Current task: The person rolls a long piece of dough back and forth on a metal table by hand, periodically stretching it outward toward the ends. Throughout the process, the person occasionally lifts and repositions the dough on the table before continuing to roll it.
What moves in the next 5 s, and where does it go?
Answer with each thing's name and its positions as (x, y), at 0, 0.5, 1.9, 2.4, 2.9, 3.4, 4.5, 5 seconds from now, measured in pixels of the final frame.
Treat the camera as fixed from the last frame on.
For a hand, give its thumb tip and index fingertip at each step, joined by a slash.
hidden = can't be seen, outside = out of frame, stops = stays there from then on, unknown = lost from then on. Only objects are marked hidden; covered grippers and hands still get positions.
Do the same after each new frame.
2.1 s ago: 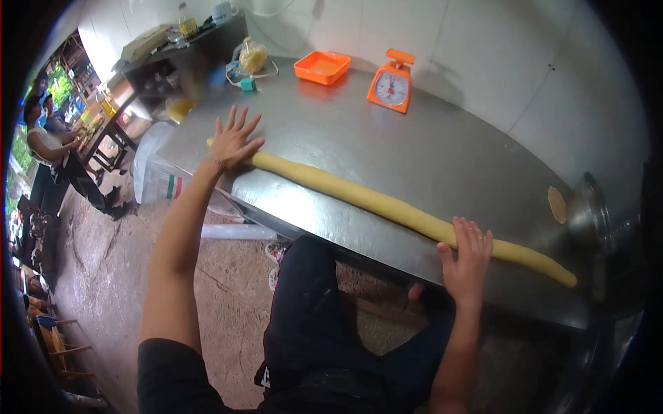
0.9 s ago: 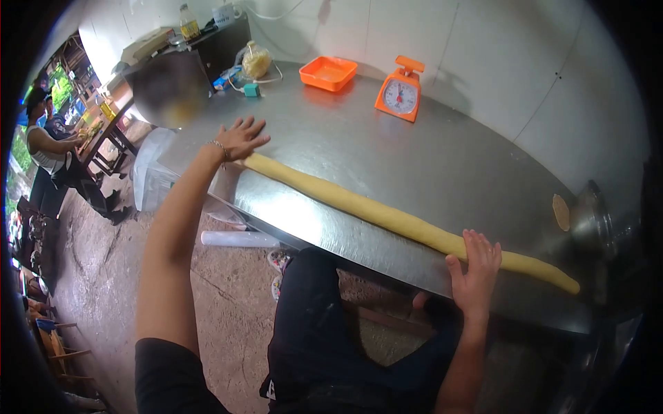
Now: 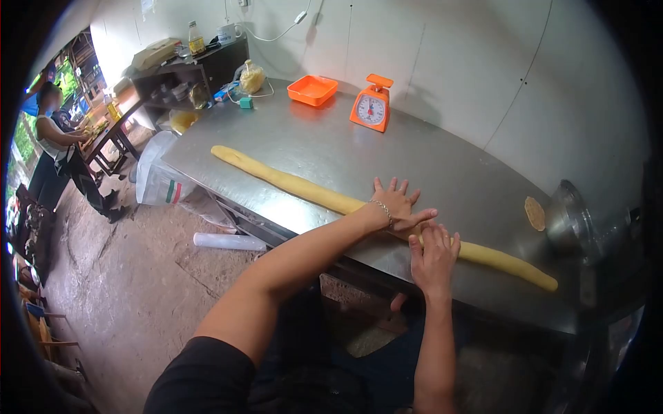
long yellow dough rope: (381, 215) (405, 223) (385, 214) (379, 198) (347, 220) (354, 178) (352, 188) (360, 196)
left hand: (435, 217)/(417, 189) (428, 247)/(419, 197) (390, 224)/(390, 175) (374, 179)/(359, 151) unknown
right hand: (409, 238)/(425, 223) (400, 222)/(426, 203) (397, 227)/(427, 201) (409, 203)/(433, 190) (399, 270)/(433, 235) (422, 192)/(443, 182) (420, 222)/(441, 203) (422, 229)/(441, 213)

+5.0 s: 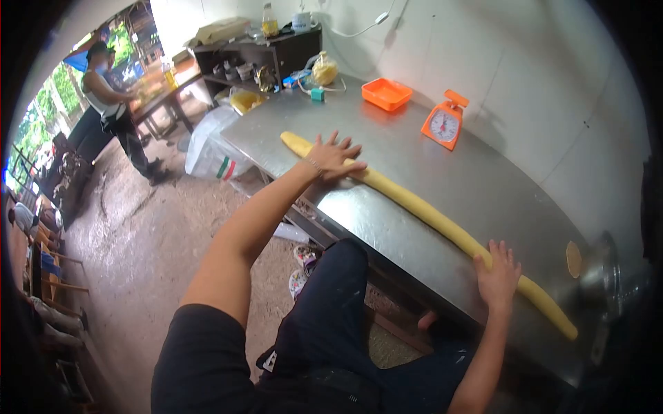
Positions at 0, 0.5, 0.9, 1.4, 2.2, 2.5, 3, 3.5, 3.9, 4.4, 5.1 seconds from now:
long yellow dough rope: (425, 211) (410, 229) (412, 193) (421, 208) (403, 208) (421, 199) (450, 252) (473, 254) (467, 212) (463, 224) (470, 262)
left hand: (363, 170)/(358, 145) (330, 198)/(337, 158) (362, 129)/(355, 105) (324, 149)/(319, 128) (325, 140)/(325, 117) (331, 131)/(328, 113) (287, 161)/(293, 137) (454, 302)/(460, 246) (471, 193)/(462, 161) (464, 210)/(449, 178) (421, 248)/(427, 199)
right hand: (476, 256)/(495, 243) (462, 292)/(495, 268) (484, 226)/(496, 218) (472, 255)/(493, 238) (475, 247)/(491, 233) (482, 222)/(496, 213) (465, 296)/(491, 266) (446, 279)/(478, 246) (489, 201)/(503, 194) (515, 245)/(532, 239) (498, 316)/(535, 292)

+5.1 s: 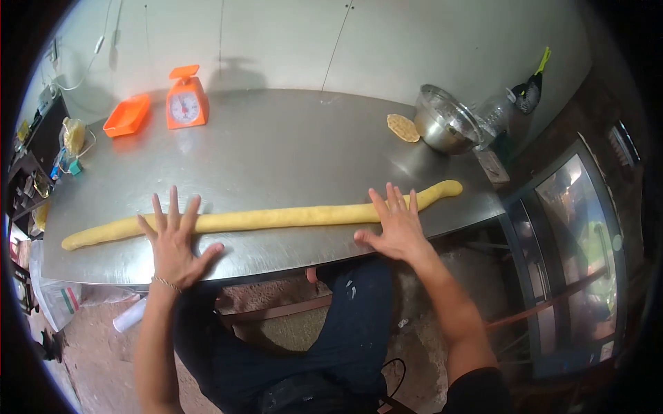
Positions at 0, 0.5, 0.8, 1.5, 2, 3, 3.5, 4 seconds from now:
long yellow dough rope: (278, 217) (284, 177) (286, 187) (284, 229) (300, 184) (314, 222) (322, 191) (319, 206)
right hand: (355, 237)/(376, 188) (348, 139)/(360, 115) (367, 161)/(379, 146) (403, 232)/(417, 196) (388, 149)/(394, 125) (430, 202)/(435, 182) (421, 161)/(424, 148) (442, 215)/(449, 195)

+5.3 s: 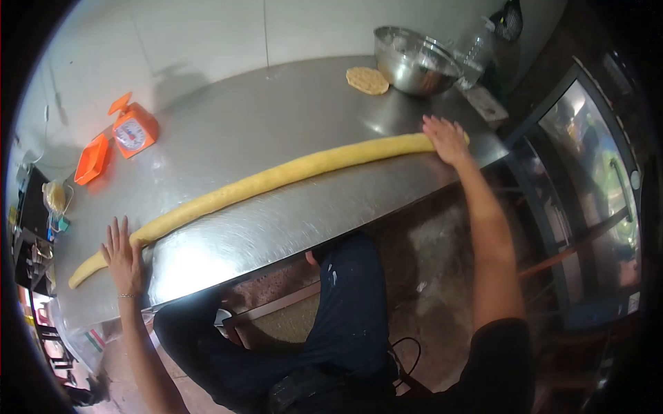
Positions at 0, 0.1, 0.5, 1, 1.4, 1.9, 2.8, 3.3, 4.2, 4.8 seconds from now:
long yellow dough rope: (269, 179) (267, 181) (255, 210) (257, 213) (266, 208) (252, 221) (241, 155) (237, 177) (250, 179) (250, 160)
left hand: (136, 241)/(122, 219) (139, 251)/(123, 227) (149, 277)/(125, 248) (152, 275)/(127, 244) (159, 225)/(134, 183) (323, 220)/(288, 180) (243, 123)/(214, 117) (254, 173)/(225, 152) (231, 189)/(204, 153) (221, 153)/(194, 140)
right hand: (423, 130)/(426, 117) (430, 138)/(433, 123) (446, 183)/(456, 155) (430, 123)/(432, 118) (390, 82)/(391, 83) (311, 197)/(321, 161) (293, 97)/(307, 67) (314, 125)/(332, 108) (343, 135)/(355, 107) (334, 104)/(351, 86)

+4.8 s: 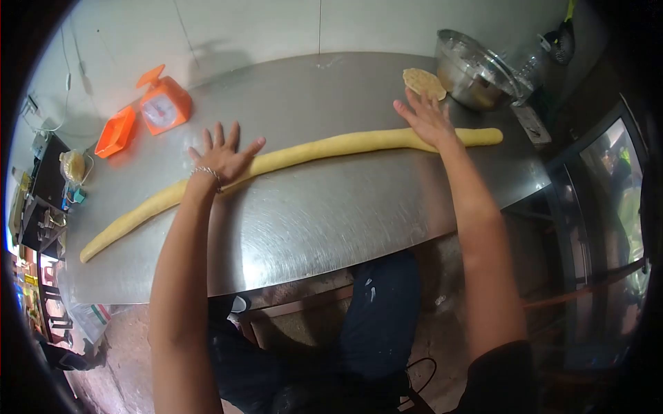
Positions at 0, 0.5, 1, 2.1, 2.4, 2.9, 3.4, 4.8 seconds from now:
long yellow dough rope: (295, 154) (288, 208) (286, 196) (284, 210) (283, 218) (296, 164) (292, 170) (287, 168)
left hand: (263, 143)/(233, 124) (278, 265)/(241, 205) (261, 216)/(230, 171) (267, 276)/(229, 212) (263, 280)/(229, 221) (239, 149)/(212, 131) (248, 182)/(220, 159) (239, 164)/(214, 146)
right hand: (394, 106)/(411, 88) (437, 190)/(452, 158) (441, 163)/(453, 136) (468, 189)/(478, 161) (474, 194)/(484, 165) (446, 121)/(456, 108) (458, 138)/(462, 125) (467, 129)/(473, 122)

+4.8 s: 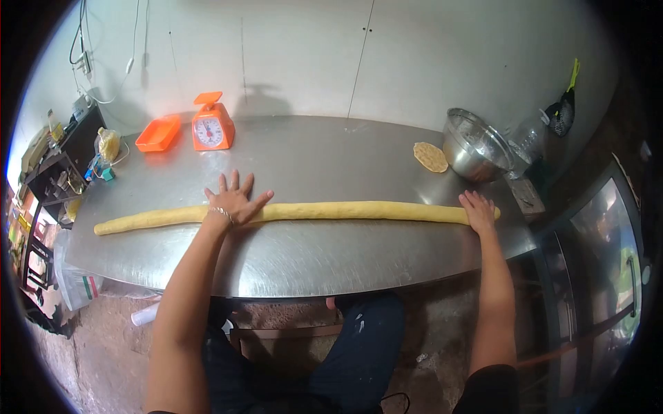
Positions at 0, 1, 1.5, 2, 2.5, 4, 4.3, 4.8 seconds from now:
long yellow dough rope: (307, 210) (320, 246) (277, 232) (264, 226) (310, 227) (256, 195) (243, 205) (218, 233)
left hand: (271, 196)/(250, 176) (232, 251)/(222, 214) (238, 220)/(223, 191) (241, 225)/(221, 194) (341, 215)/(318, 193) (305, 164)/(279, 141) (310, 198)/(285, 176) (192, 266)/(165, 221)
right hand: (460, 198)/(468, 192) (478, 227)/(489, 216) (465, 185)/(477, 185) (493, 231)/(499, 216) (331, 208)/(334, 190) (341, 157)/(360, 139) (343, 190)/(357, 177) (355, 280)/(379, 235)

